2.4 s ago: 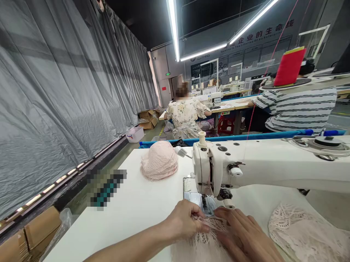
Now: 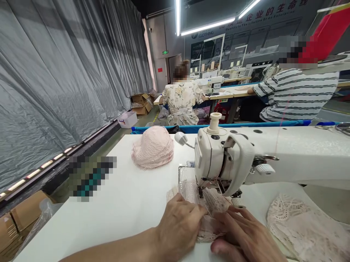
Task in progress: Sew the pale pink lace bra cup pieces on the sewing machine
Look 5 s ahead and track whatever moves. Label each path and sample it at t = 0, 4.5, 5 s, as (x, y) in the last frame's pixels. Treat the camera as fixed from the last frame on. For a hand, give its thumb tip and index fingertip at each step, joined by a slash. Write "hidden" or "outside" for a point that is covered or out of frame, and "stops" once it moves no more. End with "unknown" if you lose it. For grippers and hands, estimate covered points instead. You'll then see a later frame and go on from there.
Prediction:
pale pink lace bra cup piece: (201, 207) (189, 180) (183, 176)
left hand: (196, 217)/(203, 219) (199, 202)/(193, 207) (197, 213)/(187, 184)

